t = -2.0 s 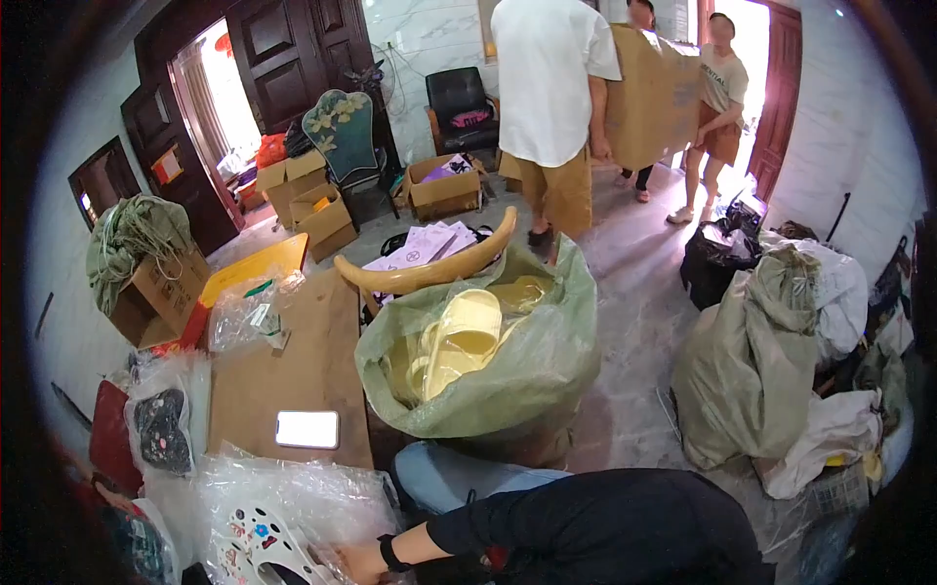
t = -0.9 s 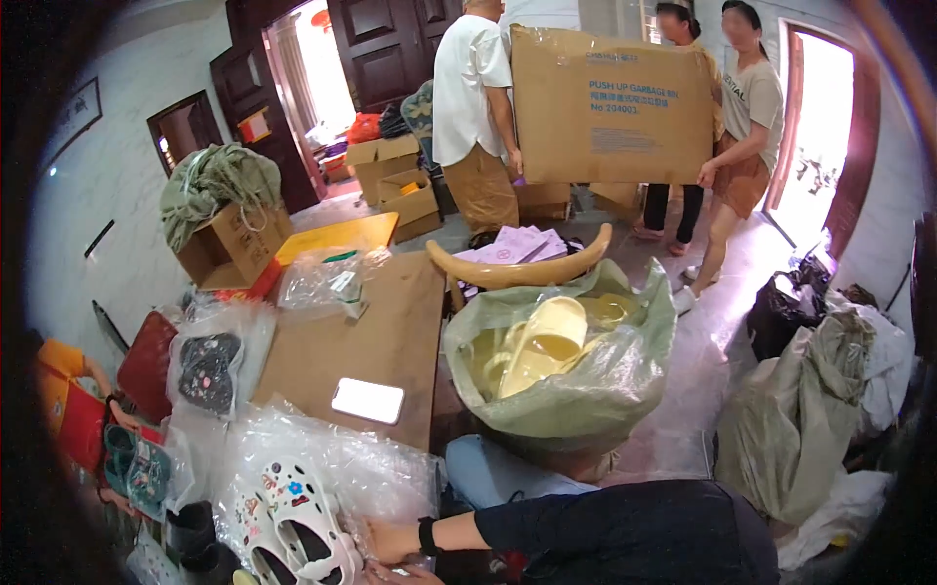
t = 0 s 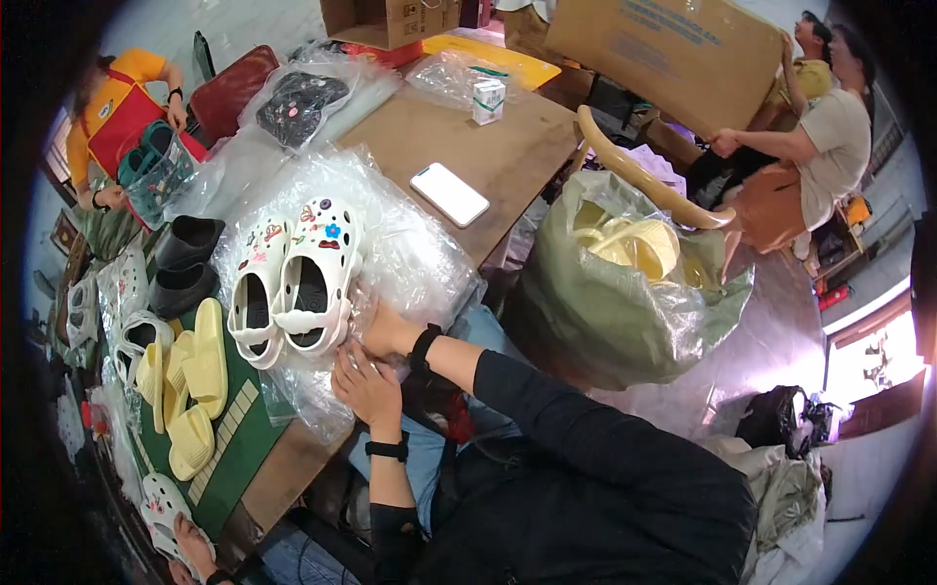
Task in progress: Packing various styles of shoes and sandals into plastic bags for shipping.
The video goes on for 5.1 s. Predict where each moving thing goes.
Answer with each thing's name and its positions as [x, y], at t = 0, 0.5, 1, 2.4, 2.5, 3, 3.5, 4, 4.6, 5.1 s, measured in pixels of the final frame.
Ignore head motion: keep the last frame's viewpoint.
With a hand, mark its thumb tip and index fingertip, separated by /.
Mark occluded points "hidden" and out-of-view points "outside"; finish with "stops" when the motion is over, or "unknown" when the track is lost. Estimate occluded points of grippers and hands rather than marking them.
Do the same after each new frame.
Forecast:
white clog with purple star charm: [259, 290] [259, 290] [259, 290] [265, 274] [265, 271] [254, 269] [401, 433] [413, 461] [411, 419] [361, 337]
white clog with blue flower charm: [318, 273] [318, 273] [318, 273] [326, 248] [323, 247] [319, 212] [402, 338] [395, 373] [426, 332] [408, 267]
clear plastic bag: [344, 336] [344, 324] [324, 341] [314, 350] [313, 356] [324, 393] [316, 378] [305, 358] [319, 371] [321, 341]
left hand: [375, 364]/[351, 341] [374, 366]/[351, 342] [389, 360]/[364, 337] [384, 362]/[375, 340] [387, 363]/[378, 341] [374, 349]/[363, 337] [304, 358]/[297, 348] [279, 343]/[275, 339] [281, 366]/[280, 356] [277, 343]/[271, 328]
right hand: [349, 345]/[338, 311] [346, 342]/[336, 307] [372, 340]/[361, 323] [284, 282]/[281, 267] [277, 279]/[278, 270] [319, 269]/[303, 246] [454, 406]/[440, 400] [455, 422]/[438, 422] [458, 392]/[438, 387] [399, 323]/[386, 313]

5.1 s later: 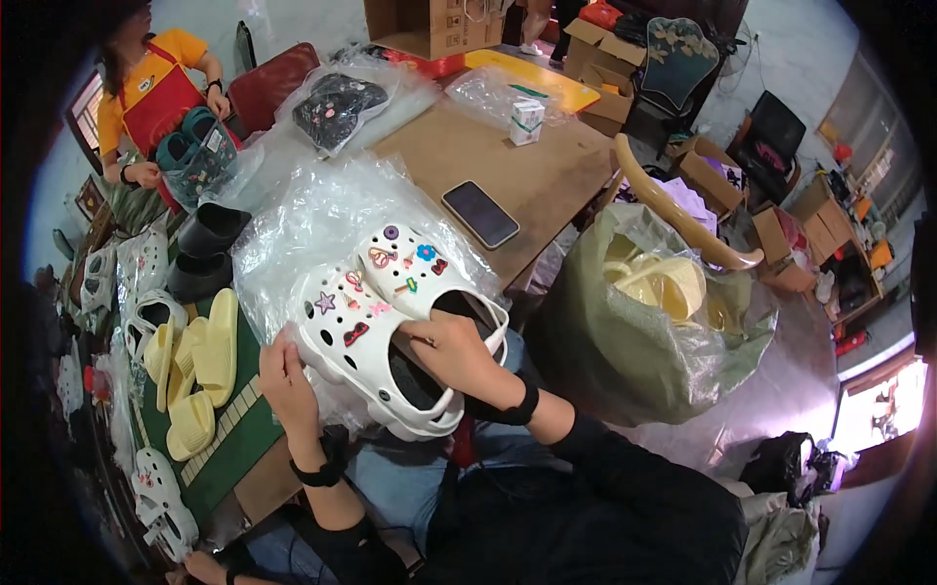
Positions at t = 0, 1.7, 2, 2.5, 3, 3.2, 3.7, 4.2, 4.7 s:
white clog with purple star charm: [373, 351] [345, 343] [345, 343] [345, 343] [345, 343] [345, 343] [345, 343] [338, 335] [345, 324]
white clog with blue flower charm: [429, 285] [393, 284] [393, 284] [393, 284] [393, 284] [393, 284] [381, 283] [365, 262] [365, 262]
clear plastic bag: [329, 358] [352, 325] [352, 323] [352, 325] [354, 326] [344, 333] [337, 336] [330, 341] [325, 344]
left hand: [288, 346]/[284, 330] [310, 362]/[293, 350] [311, 364]/[292, 348] [310, 364]/[293, 351] [311, 364]/[291, 351] [310, 364]/[283, 352] [306, 356]/[289, 334] [303, 359]/[281, 350] [296, 339]/[286, 332]
right hand: [414, 341]/[402, 330] [484, 250]/[509, 210] [484, 249]/[500, 218] [482, 250]/[500, 213] [480, 241]/[517, 205] [418, 298]/[420, 263] [431, 277]/[417, 254] [399, 420]/[369, 379] [409, 384]/[390, 350]

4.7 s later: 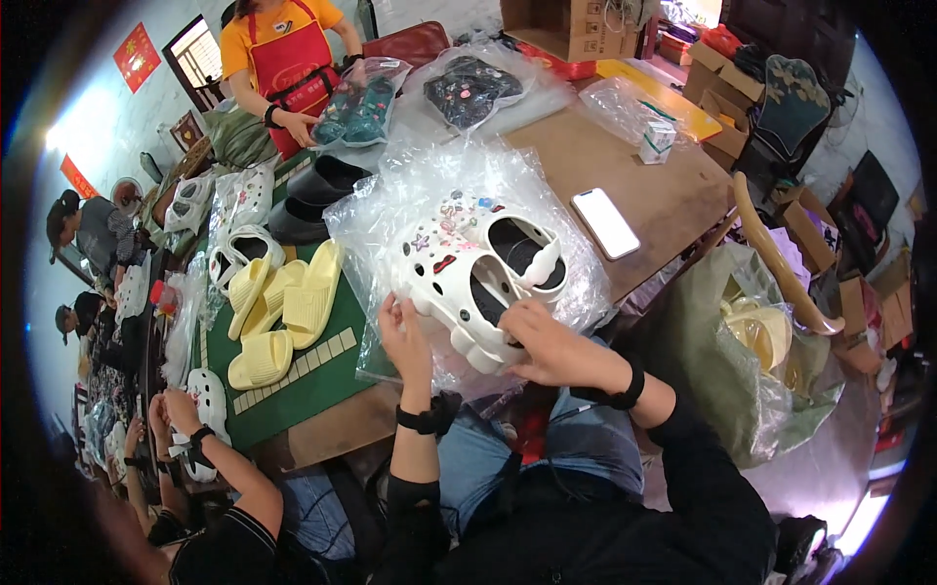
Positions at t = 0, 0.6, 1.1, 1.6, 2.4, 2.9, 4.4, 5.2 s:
white clog with purple star charm: [461, 300] [424, 270] [432, 289] stops
white clog with blue flower charm: [505, 243] [505, 243] [505, 254] [504, 262] [499, 258] [502, 262] [514, 261] [507, 264]
clear plastic bag: [432, 314] [421, 300] [427, 292] [434, 293] [429, 289] [432, 306] hidden [433, 293]
left hand: [404, 304]/[394, 295] [432, 320]/[425, 307] [433, 341]/[427, 338] [447, 340]/[418, 329] [458, 367]/[429, 340] [464, 384]/[437, 365] unknown
right hand: [514, 370]/[506, 334] [483, 318]/[460, 300] [516, 323]/[533, 261] [523, 323]/[536, 280] [525, 325]/[577, 268] [535, 352]/[574, 279] [544, 309]/[576, 265] [521, 315]/[555, 267]

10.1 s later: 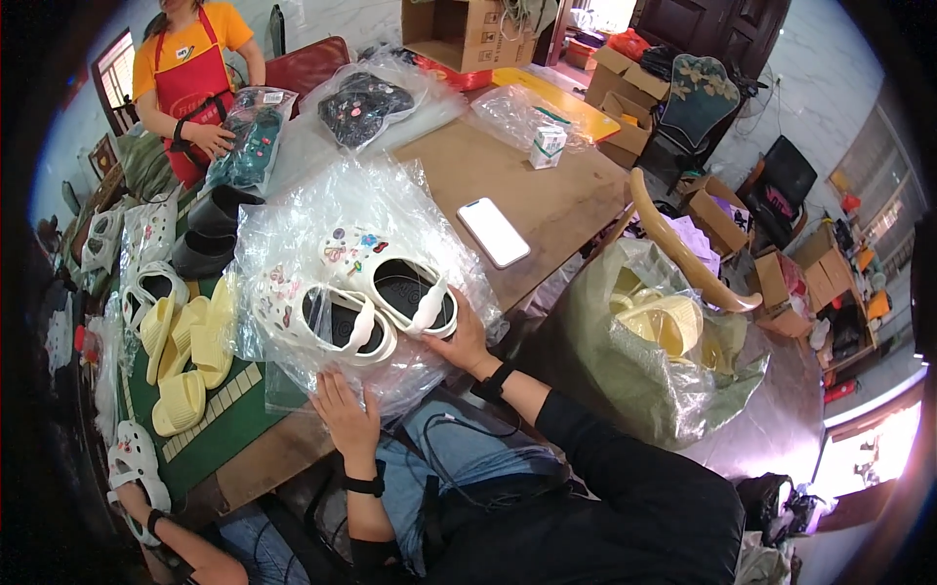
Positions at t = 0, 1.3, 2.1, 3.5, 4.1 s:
clear plastic bag: [322, 314] [327, 317] [330, 318] [337, 321] [347, 320]
left hand: [366, 390]/[334, 369] [367, 392]/[337, 374] [356, 392]/[324, 372] [409, 295]/[426, 272] [415, 332]/[409, 285]

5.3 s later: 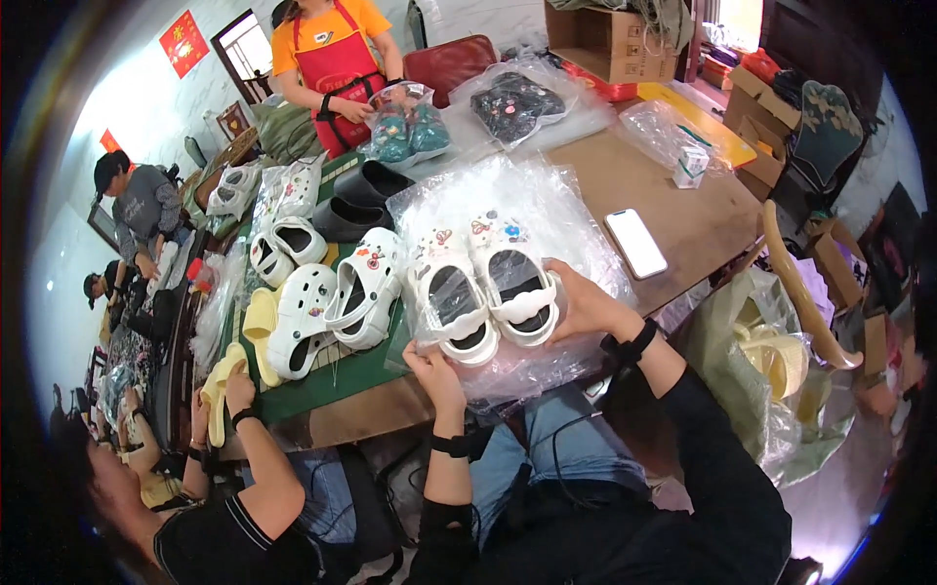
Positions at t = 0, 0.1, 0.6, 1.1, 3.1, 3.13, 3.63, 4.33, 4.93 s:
white clog with purple star charm: [449, 295] [445, 293] [438, 282] [433, 274] [430, 233] [426, 222] [371, 109] [397, 154] [440, 135]
white clog with blue flower charm: [512, 278] [507, 274] [506, 254] [506, 244] [511, 230] [504, 219] [448, 114] [490, 159] [515, 156]
clear plastic bag: [480, 292] [477, 289] [479, 286] [480, 282] [485, 263] [481, 257] [423, 129] [486, 171] [481, 173]
left hand: [428, 343]/[423, 338] [428, 346]/[425, 339] [435, 335]/[426, 324] [429, 320]/[426, 321] [439, 330]/[450, 346] [433, 318]/[442, 337] [338, 178]/[360, 196] [468, 189]/[491, 196] [449, 209]/[470, 203]
right hand: [550, 344]/[544, 265] [543, 345]/[540, 269] [533, 309]/[556, 240] [531, 290]/[551, 241] [565, 234]/[565, 259] [562, 215]/[563, 241] [516, 65]/[518, 82] [554, 189]/[497, 104] [527, 213]/[472, 173]

